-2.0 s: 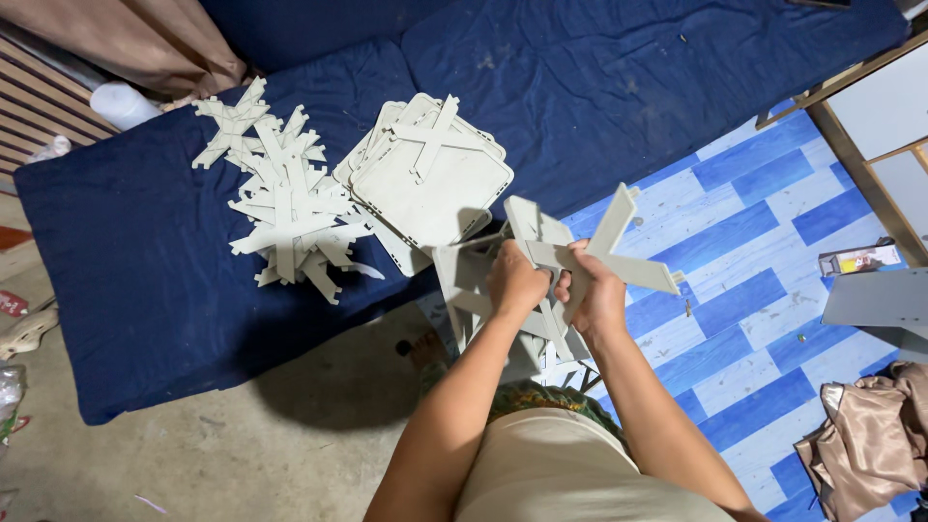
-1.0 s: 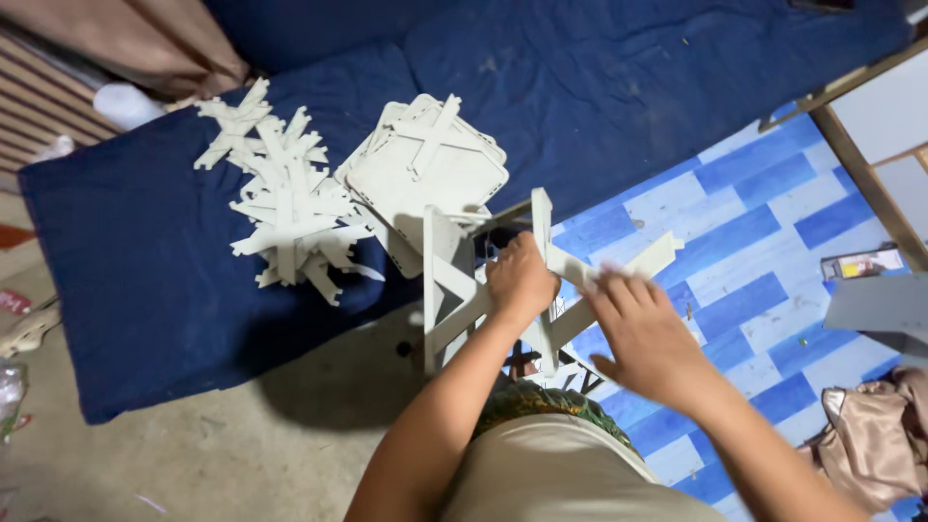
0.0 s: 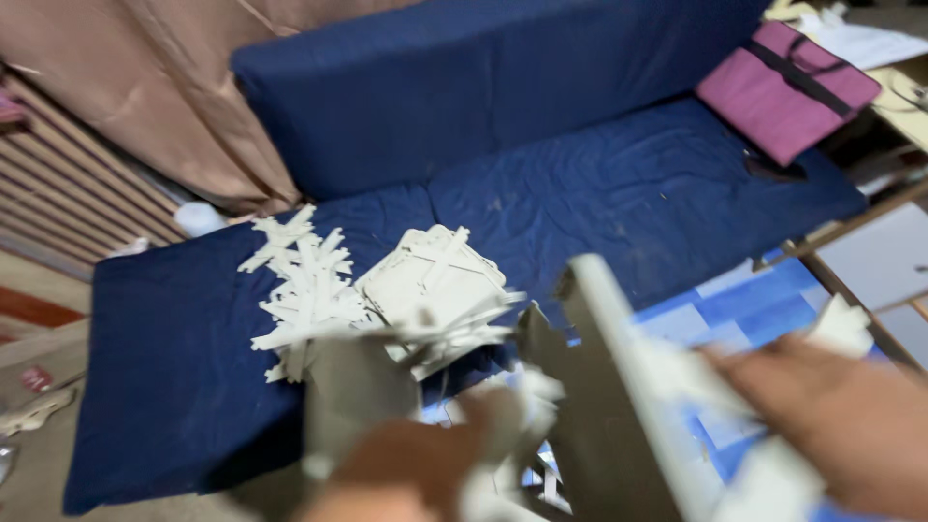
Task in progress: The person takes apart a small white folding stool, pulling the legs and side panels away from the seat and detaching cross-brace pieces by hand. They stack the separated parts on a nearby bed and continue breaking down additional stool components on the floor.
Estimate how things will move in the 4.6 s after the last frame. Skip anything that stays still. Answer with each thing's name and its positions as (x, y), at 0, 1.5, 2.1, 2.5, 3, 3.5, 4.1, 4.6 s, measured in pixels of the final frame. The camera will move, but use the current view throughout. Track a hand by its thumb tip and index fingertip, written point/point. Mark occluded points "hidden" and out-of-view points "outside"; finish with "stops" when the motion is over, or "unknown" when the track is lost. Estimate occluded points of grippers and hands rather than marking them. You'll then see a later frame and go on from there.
white X-shaped cross brace: (790, 421) (687, 405) (675, 415) (650, 419) (661, 430) (646, 445) (619, 403) (589, 339)
cracked white square panel: (624, 406) (568, 380) (558, 383) (539, 386) (553, 387) (537, 394) (524, 401) (518, 353)
white square panel: (360, 413) (446, 400) (443, 411) (423, 420) (431, 419) (418, 418) (407, 405) (422, 362)
left hand: (507, 471)/(528, 354) (574, 389)/(541, 339) (560, 401)/(533, 357) (544, 399)/(511, 349) (550, 400)/(524, 353) (530, 418)/(514, 369) (527, 385)/(507, 336) (503, 413)/(502, 363)
right hand: (770, 457)/(708, 348) (664, 414)/(617, 336) (638, 428)/(596, 351) (627, 427)/(586, 352) (629, 434)/(589, 354) (604, 453)/(579, 374) (576, 417)/(549, 343) (553, 361)/(506, 315)

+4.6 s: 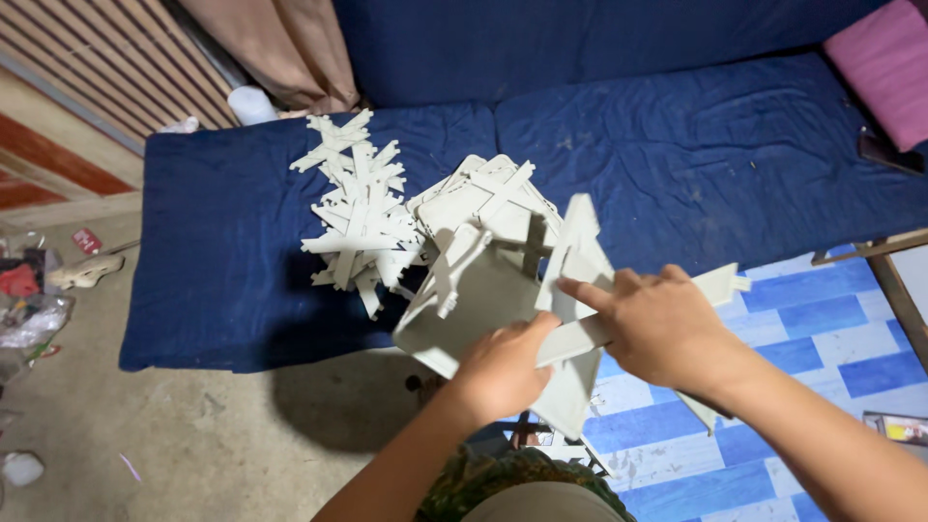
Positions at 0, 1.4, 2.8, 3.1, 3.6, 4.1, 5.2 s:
white X-shaped cross brace: (638, 319) (565, 367) (372, 163) stops
cracked white square panel: (573, 319) (483, 383) (429, 414) (424, 377) (496, 375) (595, 271) (625, 289)
white square panel: (471, 312) (413, 340) hidden hidden (509, 259) (609, 399) (717, 389)
white X-shaped cross brace: hidden hidden hidden hidden (607, 306) (643, 376) (674, 355)
left hand: (549, 376)/(553, 327) (478, 300)/(469, 300) (317, 362)/(326, 363) (282, 317)/(294, 312) (398, 261)/(421, 266) (478, 230)/(503, 235) (612, 305)/(609, 285)
right hand: (609, 334)/(565, 279) (493, 328)/(516, 337) (461, 203)/(459, 195) (502, 316)/(491, 269) (668, 363)/(691, 294) (659, 370)/(654, 333) (636, 328)/(665, 311)

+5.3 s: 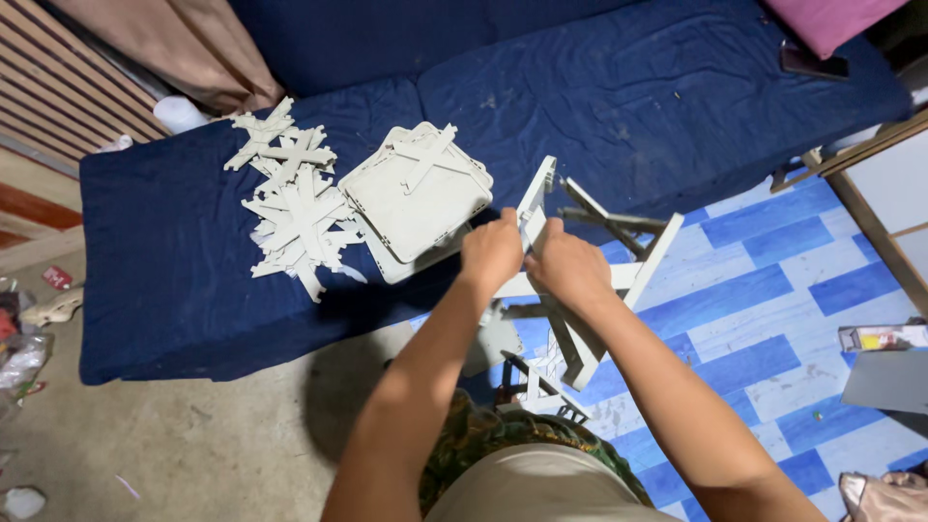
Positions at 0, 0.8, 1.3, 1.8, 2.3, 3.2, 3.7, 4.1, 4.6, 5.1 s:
cracked white square panel: (531, 225) (366, 184) (418, 220) (406, 181) (410, 169) stops
white square panel: (621, 302) (645, 350) (586, 393) (555, 374) (501, 279) (549, 257) (557, 239) (550, 257) (662, 209) (564, 236)
white X-shaped cross brace: (568, 283) (612, 305) (613, 368) (622, 338) (496, 245) (498, 283) (504, 276) (500, 279) (389, 270) (283, 207)
white X-shaped cross brace: (609, 220) (618, 252) (585, 299) (594, 271) (518, 173) (466, 203) (469, 197) (464, 214) (570, 171) (465, 175)
white X-shaped cross brace: (551, 312) (556, 342) (527, 328) (501, 315) (435, 233) hidden hidden hidden (616, 267) (466, 289)
white X-shaped cross brace: (429, 157) (429, 157) (429, 157) (407, 114) (409, 100) stops
left hand: (513, 243)/(508, 225) (361, 215)/(355, 199) (450, 242)/(454, 228) (473, 231)/(428, 193) (494, 246)/(501, 245) (513, 283)/(524, 228) (505, 271)/(511, 213) (506, 283)/(509, 223) (392, 269)/(385, 218) (343, 208)/(290, 138)
right hand: (530, 260)/(557, 238) (591, 291)/(611, 272) (585, 329)/(602, 322) (604, 294)/(608, 287) (506, 217)/(511, 191) (543, 260)/(551, 220) (548, 235)/(547, 192) (555, 268)/(547, 238) (674, 234)/(668, 211) (610, 249)/(597, 221)

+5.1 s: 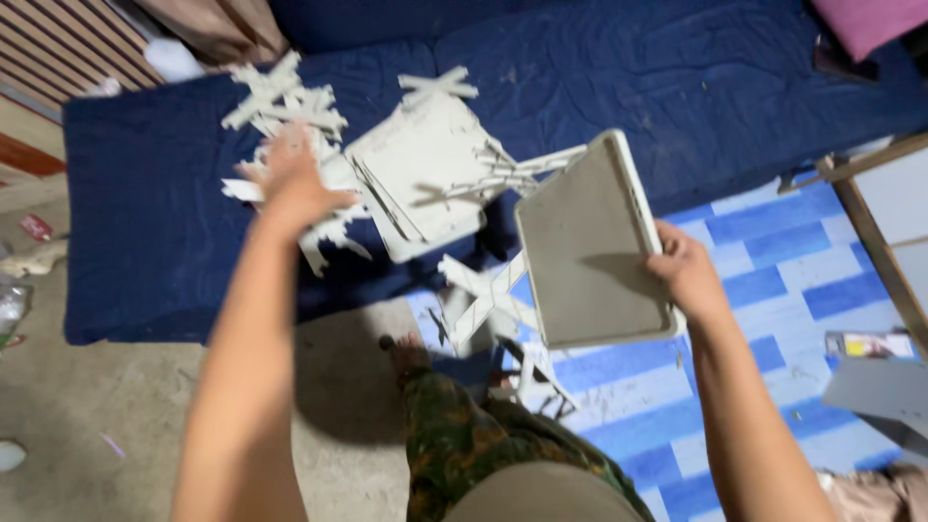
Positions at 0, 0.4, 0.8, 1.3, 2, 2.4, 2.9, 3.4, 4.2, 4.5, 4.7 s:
white square panel: (597, 246) (575, 241) (550, 283) (555, 297) (608, 279) (558, 269) (543, 263) (551, 266) (544, 312) (556, 329) (571, 352)
white X-shaped cross brace: (500, 177) (493, 169) (490, 239) (507, 284) (482, 289) (397, 281) (274, 184) (307, 195) stops
white X-shaped cross brace: (490, 294) (477, 289) hidden hidden (534, 236) (481, 198) (480, 224) (479, 250) (489, 299) (501, 312) (511, 322)
left hand: (366, 203)/(312, 124) (507, 197)/(487, 126) (499, 248)/(503, 217) (528, 285)/(530, 261) (490, 288)/(489, 251) (409, 274)/(400, 253) (390, 160)/(353, 145) (491, 268)/(482, 208) (505, 306)/(506, 256) (504, 320)/(514, 268) (512, 334)/(530, 278)
right hand: (647, 264)/(633, 233) (617, 273)/(606, 235) (613, 265)/(593, 256) (558, 264)/(565, 247) (623, 243)/(620, 232) (619, 233)/(608, 220) (594, 239)/(583, 218) (616, 280)/(592, 268) (538, 278)/(537, 261) (557, 266)/(551, 248) (563, 241)/(555, 254)

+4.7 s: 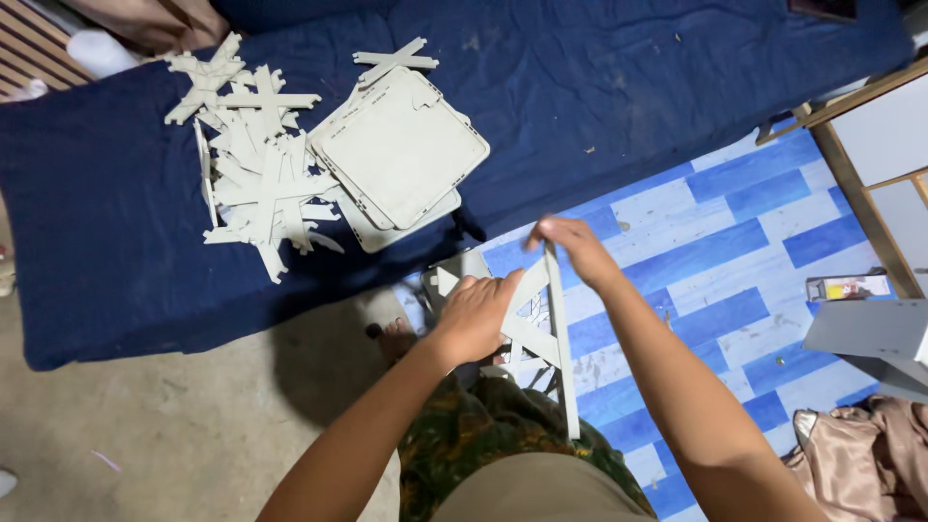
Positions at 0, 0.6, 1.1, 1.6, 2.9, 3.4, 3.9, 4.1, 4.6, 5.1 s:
white square panel: (560, 336) (563, 345) (561, 349) (542, 305) (533, 253) (415, 139) (378, 133) stops
white X-shaped cross brace: (496, 312) (500, 315) (501, 315) (475, 297) (391, 287) (242, 178) hidden hidden hidden hidden
white X-shaped cross brace: hidden hidden hidden hidden (512, 360) (512, 360) (512, 360) (512, 360) (523, 368) (475, 328)
left hand: (498, 324)/(513, 265) (498, 335)/(526, 271) (498, 334)/(526, 270) (483, 308)/(494, 249) (400, 292)/(378, 243) (304, 185)/(229, 136) (397, 329)/(353, 299) (451, 364)/(410, 332) (486, 398)/(451, 363) (509, 373)/(498, 318)
right hand: (546, 223)/(539, 236) (542, 217)/(551, 250) (544, 218)/(555, 250) (546, 277)/(546, 222) (525, 215)/(534, 212) (480, 130)/(480, 126) (541, 332)/(541, 326) (556, 372)/(568, 361) (552, 343)/(555, 337) (520, 341)/(527, 334)

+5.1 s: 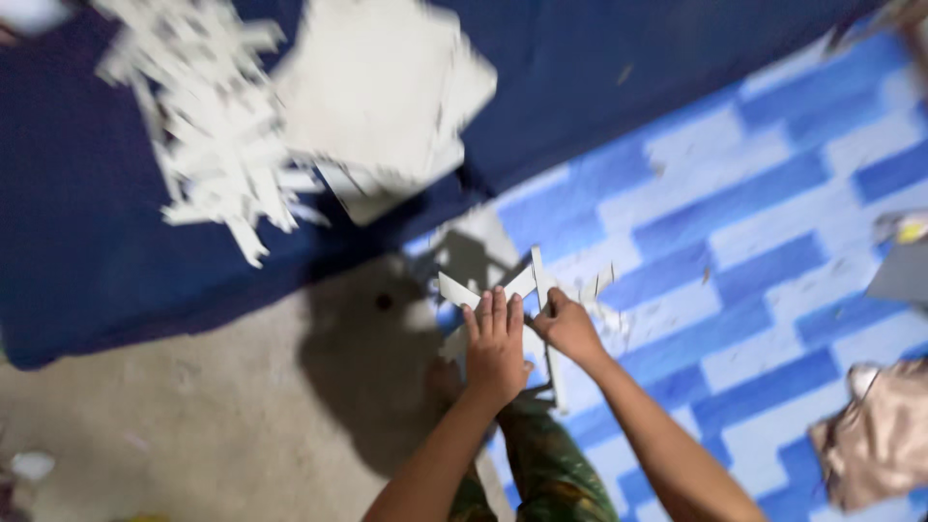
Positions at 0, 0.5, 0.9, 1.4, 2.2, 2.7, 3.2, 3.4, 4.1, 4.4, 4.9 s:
white square panel with attached braces: (545, 326) (574, 281) (574, 269) (549, 323) (599, 276) (574, 261) (588, 218) (615, 223) (550, 142) (558, 247) (532, 199)
white X-shaped cross brace: (490, 309) (493, 300) (472, 317) (423, 343) (284, 254) (177, 169) stops
left hand: (526, 360)/(512, 302) (504, 306)/(512, 254) (468, 313)/(475, 246) (432, 328)/(449, 268) (303, 249)/(254, 220) (422, 213)/(365, 92) (450, 187)/(433, 173) (468, 189)/(476, 179) (502, 87)/(510, 54) (496, 179)/(502, 152) (484, 209)/(470, 126)
right hand: (540, 321)/(548, 312) (559, 259)/(568, 220) (533, 242)/(526, 182) (487, 156)/(503, 198) (575, 89)/(596, 137) outside/(623, 76) outside/(712, 106) outside/(818, 156) (578, 41)/outside (530, 151)/(553, 128) (517, 159)/(521, 103)

